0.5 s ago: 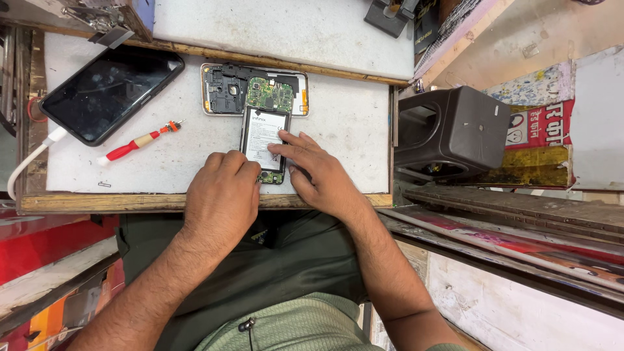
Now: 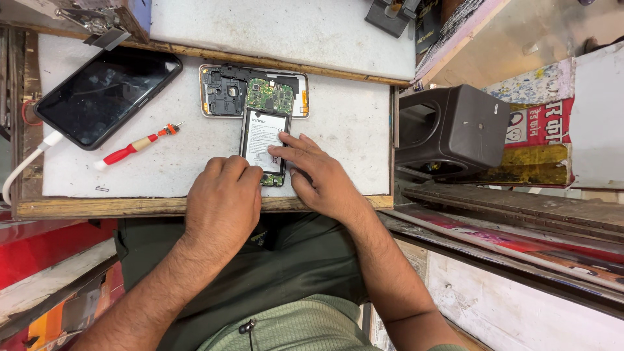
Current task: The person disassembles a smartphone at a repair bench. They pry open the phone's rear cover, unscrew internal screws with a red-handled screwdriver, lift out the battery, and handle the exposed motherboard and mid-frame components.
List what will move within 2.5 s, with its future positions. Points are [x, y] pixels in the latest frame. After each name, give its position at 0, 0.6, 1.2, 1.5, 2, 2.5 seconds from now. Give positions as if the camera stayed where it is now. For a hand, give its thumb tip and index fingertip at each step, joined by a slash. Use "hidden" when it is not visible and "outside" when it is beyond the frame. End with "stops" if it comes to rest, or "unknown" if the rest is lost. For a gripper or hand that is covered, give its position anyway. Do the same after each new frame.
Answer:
small green circuit board: [271, 180] [276, 181] [273, 182] [272, 179] [282, 172] [279, 180]
left hand: [257, 190]/[255, 173] [257, 194]/[256, 183] [259, 191]/[258, 174] [259, 184]/[258, 173] [272, 171]/[267, 170] [269, 173]/[268, 172]
right hand: [298, 174]/[271, 150] [301, 175]/[272, 152] [296, 178]/[274, 158] [297, 179]/[275, 159] [288, 183]/[279, 156] [289, 188]/[281, 161]

